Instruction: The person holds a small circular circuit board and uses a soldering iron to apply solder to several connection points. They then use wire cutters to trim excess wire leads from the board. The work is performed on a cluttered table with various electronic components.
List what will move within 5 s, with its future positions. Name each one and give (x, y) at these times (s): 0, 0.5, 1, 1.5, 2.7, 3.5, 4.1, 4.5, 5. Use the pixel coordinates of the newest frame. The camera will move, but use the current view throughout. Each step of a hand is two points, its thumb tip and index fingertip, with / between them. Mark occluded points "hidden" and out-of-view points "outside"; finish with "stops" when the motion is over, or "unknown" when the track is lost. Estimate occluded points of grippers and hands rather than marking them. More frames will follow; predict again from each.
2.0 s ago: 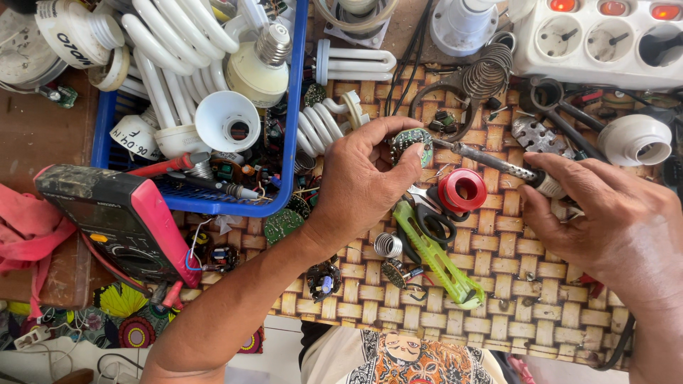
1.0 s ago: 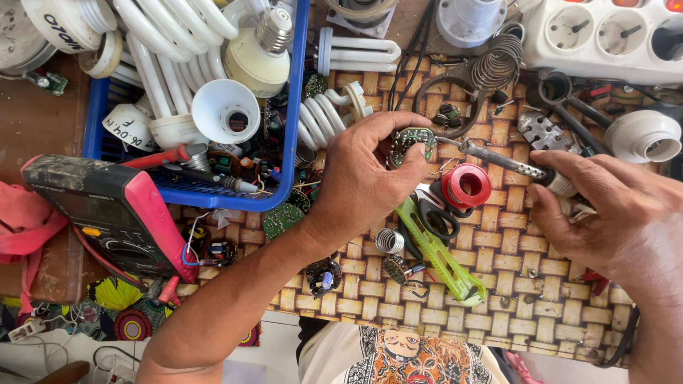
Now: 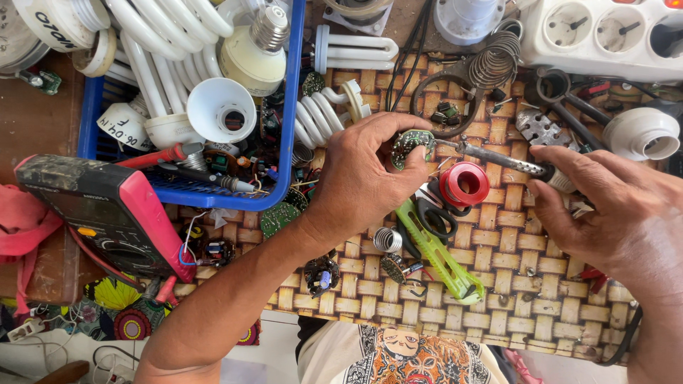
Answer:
soldering iron: (544, 172) (548, 172) (558, 166) (546, 173) stops
right hand: (540, 174)/(537, 151) (541, 173)/(539, 151) (549, 170)/(550, 142) (542, 175)/(539, 150) (532, 176)/(536, 154) (531, 177)/(539, 151) (535, 174)/(542, 150) stops

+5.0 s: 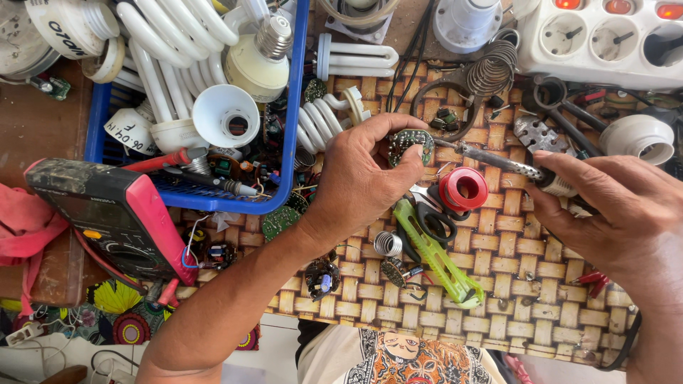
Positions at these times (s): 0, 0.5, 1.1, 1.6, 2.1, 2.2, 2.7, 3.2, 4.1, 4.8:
left hand: (416, 154)/(427, 133) (418, 153)/(430, 132) (421, 153)/(428, 130) (421, 151)/(428, 128) (422, 151)/(427, 129) (422, 153)/(427, 129) (424, 147)/(430, 126) (426, 144)/(429, 126) (420, 142)/(421, 121) (420, 145)/(425, 125)
right hand: (533, 181)/(542, 157) (534, 181)/(542, 157) (535, 180)/(543, 157) (535, 181)/(544, 158) (536, 178)/(547, 153) (538, 177)/(548, 153) (540, 172)/(554, 141) (538, 175)/(552, 145) (535, 181)/(548, 155) (533, 183)/(544, 159)

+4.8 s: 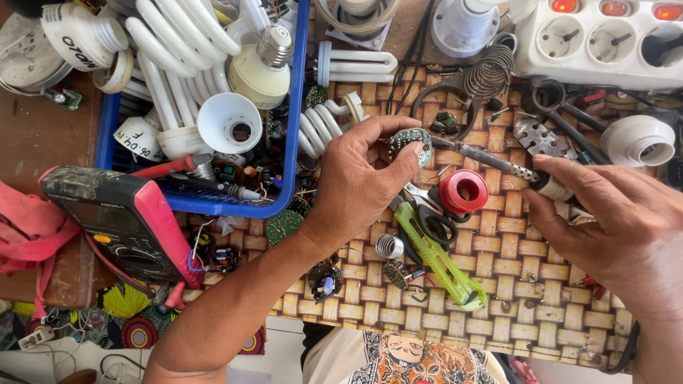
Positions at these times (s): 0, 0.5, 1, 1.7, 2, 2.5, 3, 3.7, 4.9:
left hand: (417, 149)/(422, 129) (419, 149)/(424, 129) (419, 149)/(424, 133) (416, 149)/(424, 132) (418, 150)/(424, 132) (418, 154)/(426, 133) (415, 160)/(427, 140) stops
right hand: (531, 185)/(541, 161) (528, 190)/(541, 163) (530, 187)/(545, 164) (531, 186)/(545, 164) (532, 184)/(546, 163) (534, 183)/(548, 163) (531, 189)/(545, 166) (536, 184)/(556, 162) (551, 182)/(562, 169)

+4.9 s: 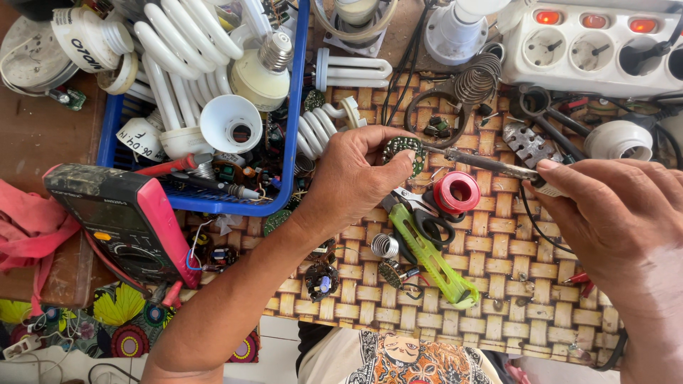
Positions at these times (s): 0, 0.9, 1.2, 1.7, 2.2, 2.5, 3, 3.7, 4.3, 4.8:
small round green circuit board: (403, 156) (405, 153) (405, 152) (405, 153) (409, 158) (408, 157) (409, 157) (426, 168) (455, 204) (465, 219)
soldering iron: (538, 178) (542, 178) (540, 179) (536, 180) (539, 179) (538, 177) (541, 169) (507, 170) stops
left hand: (412, 154)/(421, 142) (411, 154)/(421, 142) (411, 154)/(419, 141) (412, 156)/(421, 142) (416, 161)/(423, 142) (416, 158)/(423, 142) (416, 156)/(424, 139) (434, 173)/(436, 145) (457, 215)/(462, 182) (469, 230)/(474, 198)
right hand: (538, 182)/(547, 169) (530, 184)/(551, 164) (529, 184)/(549, 166) (528, 185)/(544, 167) (528, 184)/(546, 164) (528, 184)/(547, 165) (528, 179)/(549, 156) (497, 180)/(522, 157) (478, 223)/(490, 219) (495, 218)/(496, 208)

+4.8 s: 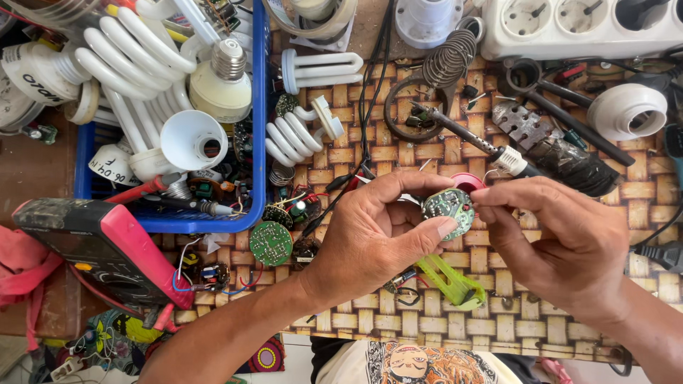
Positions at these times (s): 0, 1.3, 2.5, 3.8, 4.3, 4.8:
small round green circuit board: (447, 213) (452, 200) (461, 220) (462, 217) (430, 181) (426, 176)
left hand: (450, 226)/(454, 189) (456, 233)/(464, 175) (463, 245)/(472, 196) (452, 238)/(471, 193) (427, 203)/(436, 158) (424, 196)/(429, 155)
right hand: (482, 209)/(482, 198) (487, 199)/(475, 186) (480, 215)/(484, 211) (489, 202)/(483, 208) (478, 205)/(461, 174) (469, 211)/(457, 197)

